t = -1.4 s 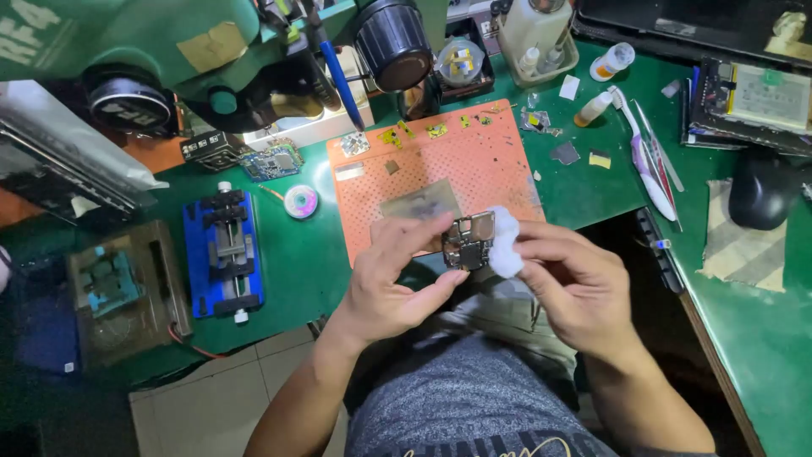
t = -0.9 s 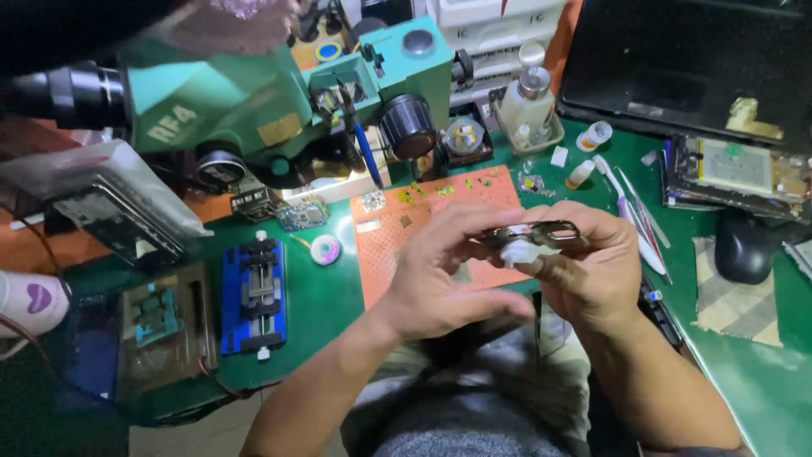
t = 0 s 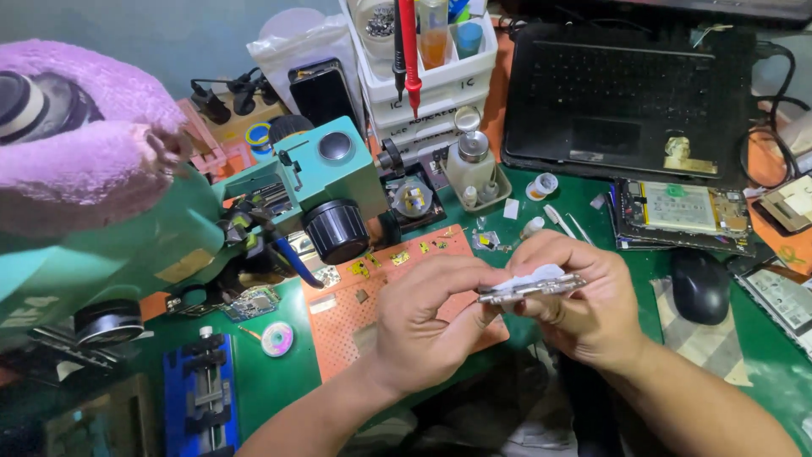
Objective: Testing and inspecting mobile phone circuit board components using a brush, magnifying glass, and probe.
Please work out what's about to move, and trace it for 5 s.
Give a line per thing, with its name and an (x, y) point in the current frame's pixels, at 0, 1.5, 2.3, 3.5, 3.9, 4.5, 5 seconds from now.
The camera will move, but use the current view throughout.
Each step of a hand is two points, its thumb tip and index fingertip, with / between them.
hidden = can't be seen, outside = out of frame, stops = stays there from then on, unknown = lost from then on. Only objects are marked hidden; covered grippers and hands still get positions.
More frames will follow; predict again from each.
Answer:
phone circuit board: (533, 289) (512, 276) (495, 270) (451, 424) outside outside outside
white tissue wad: (535, 279) (510, 301) hidden (598, 232) stops
left hand: (495, 296)/(501, 278) (476, 292)/(471, 278) (477, 288)/(471, 274) (434, 439)/(460, 430) outside outside outside
right hand: (521, 305)/(524, 281) (512, 318)/(504, 246) (491, 310)/(489, 294) (459, 322)/(448, 312) (298, 286)/(299, 290) (259, 282)/(281, 260) (297, 258)/(305, 261)

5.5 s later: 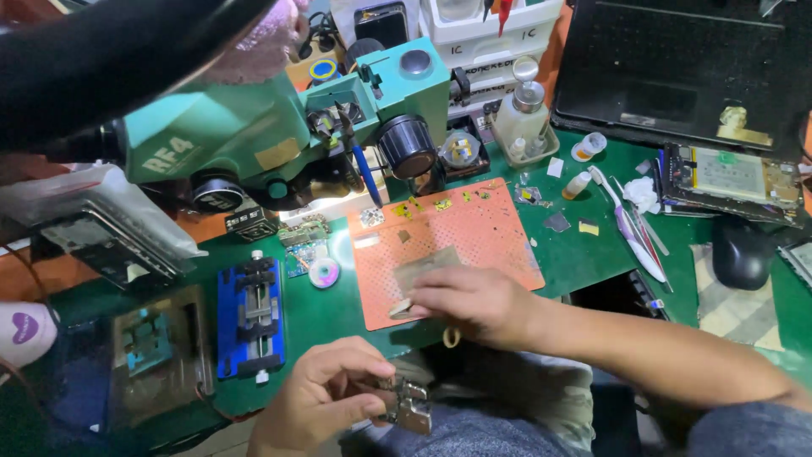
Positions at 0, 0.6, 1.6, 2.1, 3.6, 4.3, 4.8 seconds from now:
phone circuit board: (403, 404) (501, 244) (483, 218) (481, 218) (484, 217) (481, 220) (477, 206)
cream and black magnifying loupe: (409, 307) (634, 137) (523, 261) (526, 263) (523, 265) (500, 252) (596, 215)
left hand: (382, 404)/(391, 369) (479, 268)/(490, 214) (475, 247)/(463, 195) (477, 245)/(462, 195) (476, 246)/(462, 195) (465, 249)/(457, 203) (468, 237)/(458, 190)
right hand: (424, 305)/(416, 291) (631, 174)/(638, 120) (532, 287)/(525, 226) (527, 282)/(534, 231) (520, 288)/(531, 230) (507, 277)/(508, 226) (585, 245)/(607, 188)

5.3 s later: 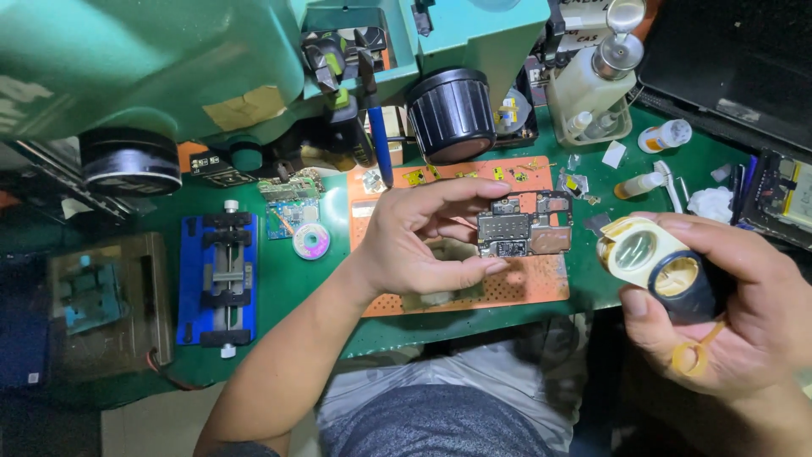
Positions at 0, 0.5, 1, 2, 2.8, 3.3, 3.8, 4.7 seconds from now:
cream and black magnifying loupe: (655, 263) (547, 288) (548, 287) (556, 286) (548, 282) (546, 282) (552, 285) (566, 288)
right hand: (629, 296)/(673, 228) (550, 314)/(566, 253) (550, 314)/(570, 250) (558, 305)/(582, 241) (545, 302)/(574, 248) (543, 303)/(570, 250) (553, 304)/(577, 253) (565, 307)/(592, 249)

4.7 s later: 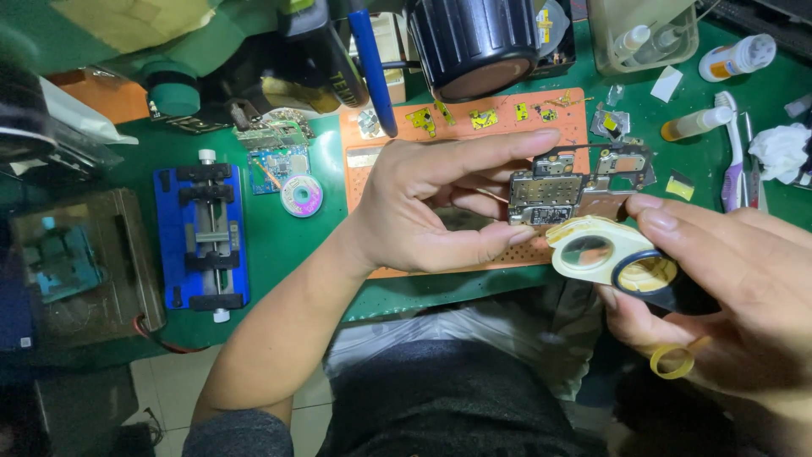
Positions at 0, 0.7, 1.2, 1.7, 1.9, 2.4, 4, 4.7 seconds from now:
phone circuit board: (574, 187) (571, 184) (568, 187) (503, 226) (459, 225) stops
cream and black magnifying loupe: (612, 258) (609, 256) (607, 252) outside (752, 161) hidden hidden hidden
small teal clamp fixture: (61, 260) (61, 260) (61, 260) (61, 260) (61, 260) (61, 260) (61, 260) (208, 225)
multimeter probe with red lead: hidden hidden hidden hidden hidden hidden (633, 314) (640, 347)
multimeter probe with black lead: hidden hidden hidden hidden hidden hidden (631, 327) (589, 355)
left hand: (532, 226)/(541, 138) (529, 233)/(540, 137) (526, 233)/(539, 137) (477, 255)/(511, 202) (445, 252)/(451, 196) (325, 362)/(316, 380) outside/(2, 437) (241, 246)/(170, 213)
right hand: (607, 279)/(652, 211) (600, 277)/(648, 209) (601, 277)/(648, 204) (811, 196)/outside (743, 174)/(780, 167) (572, 351)/(554, 280) (670, 323)/(670, 369) (691, 439)/(638, 333)

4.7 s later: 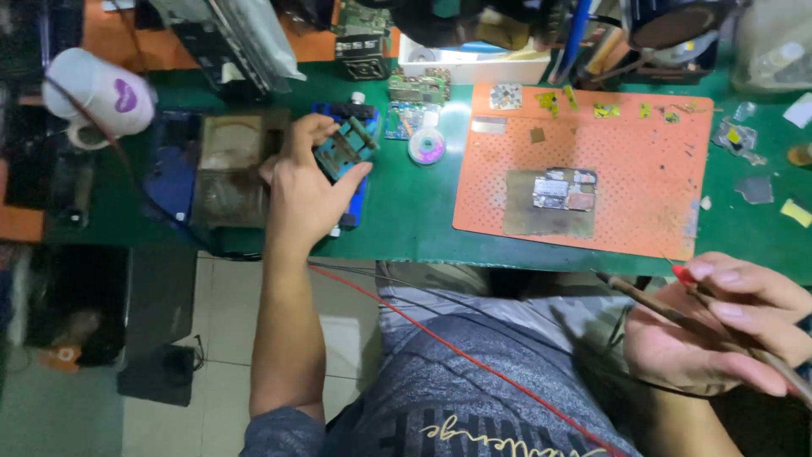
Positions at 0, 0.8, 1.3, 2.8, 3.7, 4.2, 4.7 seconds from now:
multimeter probe with red lead: (730, 315) (597, 331) (539, 324) (477, 205) (483, 211) (486, 212) (494, 209)
multimeter probe with black lead: (672, 317) (627, 363) (572, 310) (627, 261) (590, 274) (585, 272) (584, 279)
left hand: (367, 170)/(327, 127) (581, 329)/(600, 278) (542, 312)/(562, 280) (510, 207)/(516, 198) (511, 212)/(515, 200) (511, 213)/(515, 201) (511, 217)/(513, 208)
right hand: (772, 397)/(728, 307) (595, 372)/(588, 294) (564, 307)/(580, 251) (607, 254)/(605, 211) (553, 237)/(551, 215) (548, 238)/(551, 215) (549, 239)/(546, 221)

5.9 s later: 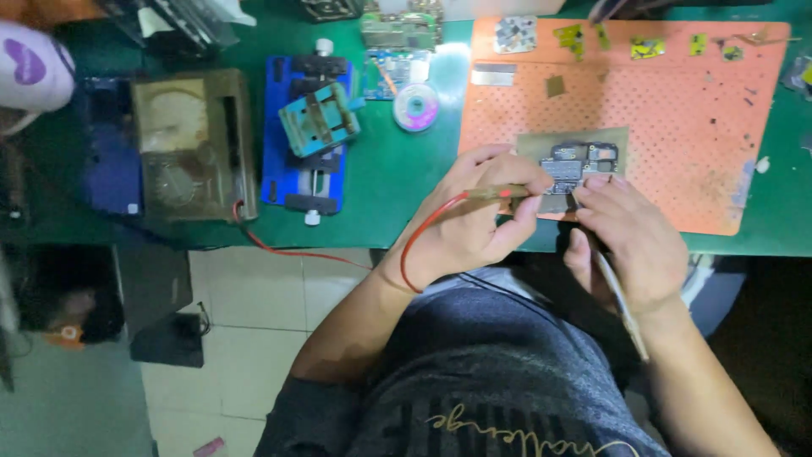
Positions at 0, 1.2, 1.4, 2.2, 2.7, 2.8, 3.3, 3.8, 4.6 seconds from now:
multimeter probe with black lead: (612, 282) (610, 282) (611, 282) (629, 282) (618, 276) stops

